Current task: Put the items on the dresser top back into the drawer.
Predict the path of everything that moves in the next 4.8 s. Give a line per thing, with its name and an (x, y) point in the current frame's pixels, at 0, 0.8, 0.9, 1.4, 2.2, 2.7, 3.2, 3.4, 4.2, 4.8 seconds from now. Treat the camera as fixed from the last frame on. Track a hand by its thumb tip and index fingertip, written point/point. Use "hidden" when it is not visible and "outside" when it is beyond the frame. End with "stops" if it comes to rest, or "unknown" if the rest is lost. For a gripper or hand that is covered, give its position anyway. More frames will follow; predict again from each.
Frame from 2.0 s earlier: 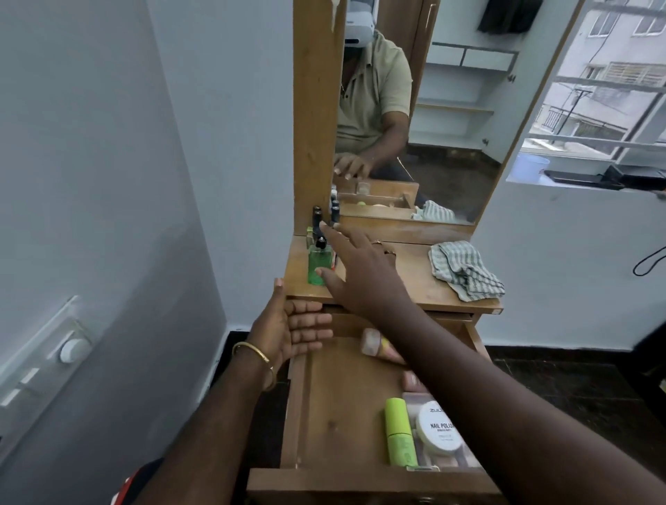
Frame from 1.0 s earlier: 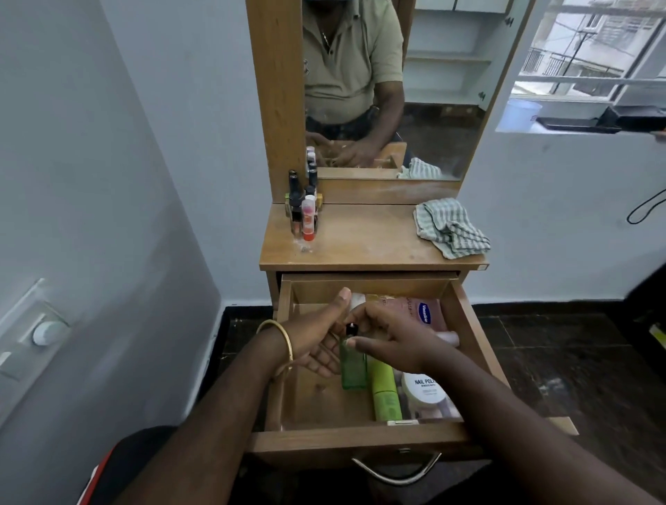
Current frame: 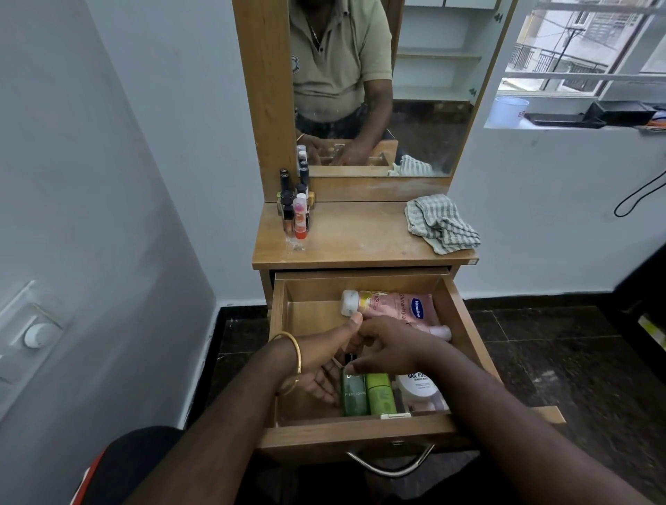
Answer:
lip balm tube with red end: (300, 218) (300, 218) (300, 218) (307, 228) (355, 341) stops
dark nail polish with white cap: hidden hidden hidden (301, 211) (301, 211) (301, 211) (301, 211) (301, 211) (315, 218) (327, 283)
copper nail polish with black cap: (288, 223) (288, 223) (288, 223) (288, 223) (288, 223) (288, 223) (288, 223) (288, 223) (293, 243) (297, 261)
left hand: (360, 316)/(351, 365) (296, 254)/(327, 290) (291, 251)/(324, 288) (301, 256)/(325, 287) (348, 294)/(336, 341) (354, 304)/(340, 336) (290, 249)/(311, 269) (283, 247)/(295, 253) (284, 233)/(285, 211) (296, 265)/(305, 251)
right hand: (347, 366)/(346, 351) (327, 256)/(328, 231) (312, 226)/(312, 188) (309, 224)/(312, 214) (367, 343)/(365, 336) (362, 341)/(374, 339) (330, 258)/(331, 233) (310, 219)/(307, 175) (314, 213)/(312, 196) (329, 274)/(329, 265)

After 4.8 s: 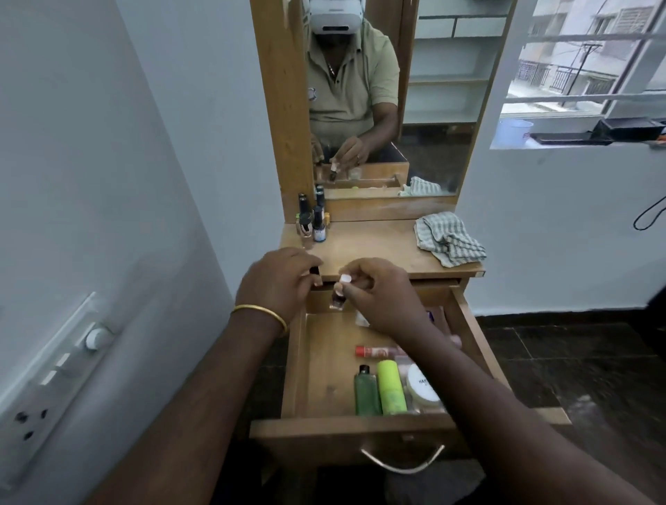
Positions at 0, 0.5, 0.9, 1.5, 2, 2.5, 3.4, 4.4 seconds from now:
dark nail polish with white cap: (340, 293) (333, 393) (330, 398) (313, 406) stops
copper nail polish with black cap: (314, 274) (310, 316) (307, 352) (301, 408) stops
pale blue nail polish with black cap: (318, 227) (318, 227) (318, 227) (318, 227) (318, 227) (318, 228) (325, 364) (322, 397)
dark nail polish with black cap: (304, 224) (304, 224) (304, 224) (304, 224) (304, 224) (307, 230) (308, 353) hidden
left hand: (313, 277)/(321, 265) (306, 403)/(318, 396) (300, 410)/(314, 394) (284, 399)/(318, 361) (307, 230)/(302, 205) (313, 227)/(304, 221) (311, 367)/(315, 354) (303, 386)/(312, 372)
right hand: (342, 285)/(342, 277) (330, 404)/(332, 393) (331, 408)/(327, 401) (314, 410)/(311, 395) (331, 232)/(331, 204) (319, 223)/(318, 212) (326, 355)/(327, 352) (323, 381)/(327, 382)

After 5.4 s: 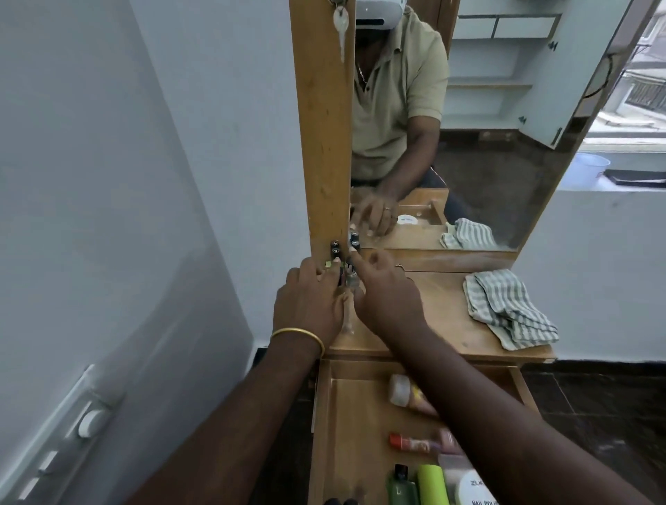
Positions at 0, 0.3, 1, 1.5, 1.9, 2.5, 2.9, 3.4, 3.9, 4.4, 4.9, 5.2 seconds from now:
clear nail polish with black cap: (352, 276) (352, 276) (372, 412) (354, 479) (354, 487) stops
brownish nail polish with black cap: (337, 286) (336, 283) (336, 400) (336, 485) (339, 493) (336, 487) (332, 490) stops
beige nail polish with black cap: hidden (335, 265) (335, 265) (335, 265) (335, 265) (335, 265) (335, 265) (335, 269) (347, 314) (342, 446) (340, 462) (339, 467)
left hand: (344, 290)/(335, 259) (341, 288)/(334, 275) (338, 406)/(343, 392) (334, 486)/(338, 468) (340, 497)/(339, 474) (336, 493)/(341, 467) (340, 410)/(341, 399) (277, 321)/(302, 307) (273, 312)/(317, 317) (279, 321)/(307, 305) stops
right hand: (358, 287)/(355, 250) (353, 280)/(355, 275) (369, 419)/(370, 383) (364, 489)/(342, 449) (368, 501)/(341, 460) (376, 504)/(342, 455) (364, 408)/(350, 385) (329, 275)/(334, 239) (345, 321)/(345, 300) (331, 447)/(330, 429) (329, 466)/(331, 448) (328, 476)/(328, 445)

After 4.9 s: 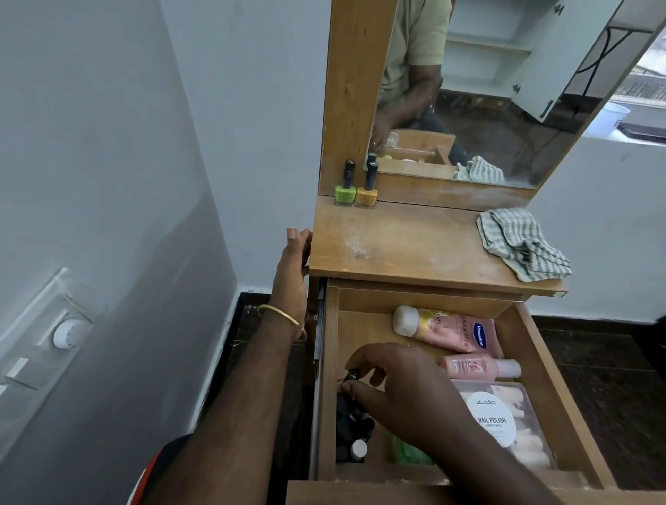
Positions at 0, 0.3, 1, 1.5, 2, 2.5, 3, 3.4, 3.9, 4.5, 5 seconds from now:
orange nail polish with black cap: (367, 191) (367, 191) (368, 190) (375, 286) (350, 365) stops
lime green nail polish with black cap: (346, 190) (346, 190) (346, 190) (346, 190) (346, 190) (346, 190) (343, 190) (347, 215) (356, 313) (346, 356) (350, 354)
right hand: (345, 381)/(345, 366) (344, 391)/(342, 363) (368, 192)/(373, 168) (385, 281)/(388, 265) (350, 358)/(354, 355) (344, 301)/(347, 297) (346, 188)/(351, 162) (351, 199)/(355, 191) (363, 309)/(367, 295) (346, 344)/(352, 347) (416, 331)/(409, 323)

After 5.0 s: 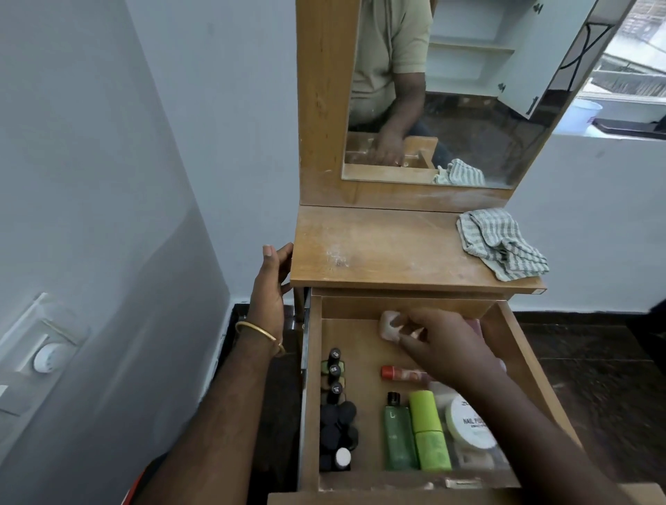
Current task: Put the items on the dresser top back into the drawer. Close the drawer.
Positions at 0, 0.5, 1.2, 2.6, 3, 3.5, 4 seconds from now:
lip balm tube with red end: (403, 374) (391, 387) (389, 388) (395, 367) (395, 367) hidden hidden
wooden drawer with metal handle: (425, 406) (425, 406) (425, 406) (428, 411) (416, 366) (406, 323) (399, 309)
left hand: (270, 242)/(302, 240) (260, 280)/(295, 267) (285, 312)/(312, 283) outside/(384, 387) (378, 429)/(359, 319) (372, 317)/(358, 252) (352, 312)/(351, 285)
right hand: (398, 336)/(391, 329) (397, 379)/(397, 377) (399, 383)/(376, 373) outside/(481, 422) (490, 438)/(464, 348) (450, 317)/(443, 258) (437, 291)/(442, 225)

